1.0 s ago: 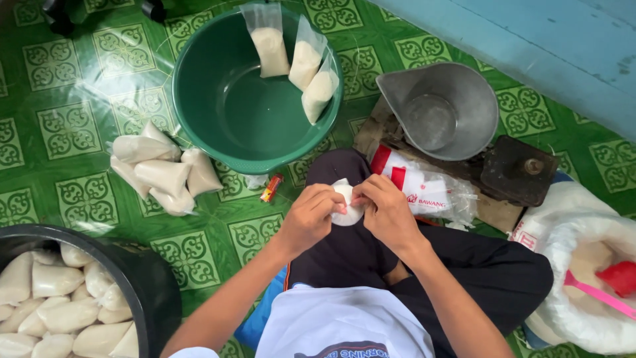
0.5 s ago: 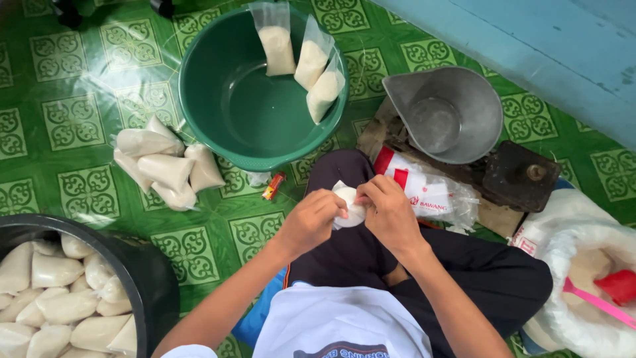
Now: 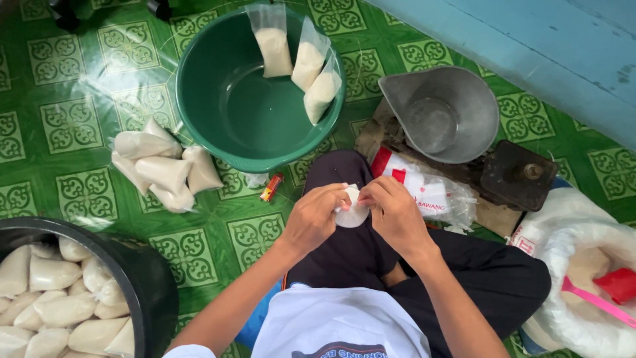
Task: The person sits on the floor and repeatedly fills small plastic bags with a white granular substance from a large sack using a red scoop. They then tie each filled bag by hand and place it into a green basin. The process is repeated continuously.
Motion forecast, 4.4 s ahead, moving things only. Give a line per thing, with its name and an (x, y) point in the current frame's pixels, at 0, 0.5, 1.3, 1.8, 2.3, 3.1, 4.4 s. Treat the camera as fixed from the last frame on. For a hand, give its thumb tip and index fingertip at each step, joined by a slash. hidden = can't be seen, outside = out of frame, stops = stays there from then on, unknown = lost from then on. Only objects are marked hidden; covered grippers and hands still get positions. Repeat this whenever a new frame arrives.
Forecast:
left hand: (337, 196)/(342, 208) (344, 186)/(344, 198) (342, 179)/(338, 189) (340, 177)/(338, 190) (333, 177)/(332, 190) (343, 184)/(340, 192) (352, 195)/(352, 195)
right hand: (361, 194)/(363, 203) (362, 194)/(364, 197) (362, 190)/(352, 189) (363, 187)/(348, 187) (357, 193)/(354, 198) (358, 191)/(361, 204) (354, 198)/(352, 187)

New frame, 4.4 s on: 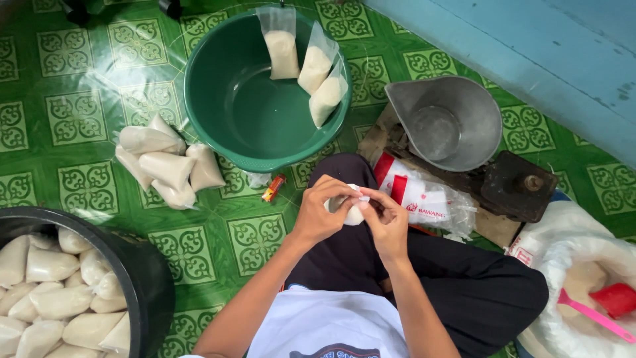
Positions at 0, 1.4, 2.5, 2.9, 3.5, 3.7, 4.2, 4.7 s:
left hand: (358, 197)/(358, 197) (360, 203)/(351, 185) (357, 198)/(356, 203) (353, 197)/(351, 197) (350, 202)/(347, 192) (346, 193)/(344, 185) (350, 203)/(353, 195) (351, 193)/(351, 198)
right hand: (359, 201)/(358, 190) (361, 202)/(365, 197) (361, 204)/(364, 211) (360, 206)/(365, 213) (363, 202)/(369, 207) (362, 206)/(369, 211) (361, 206)/(363, 209) (375, 208)/(364, 206)

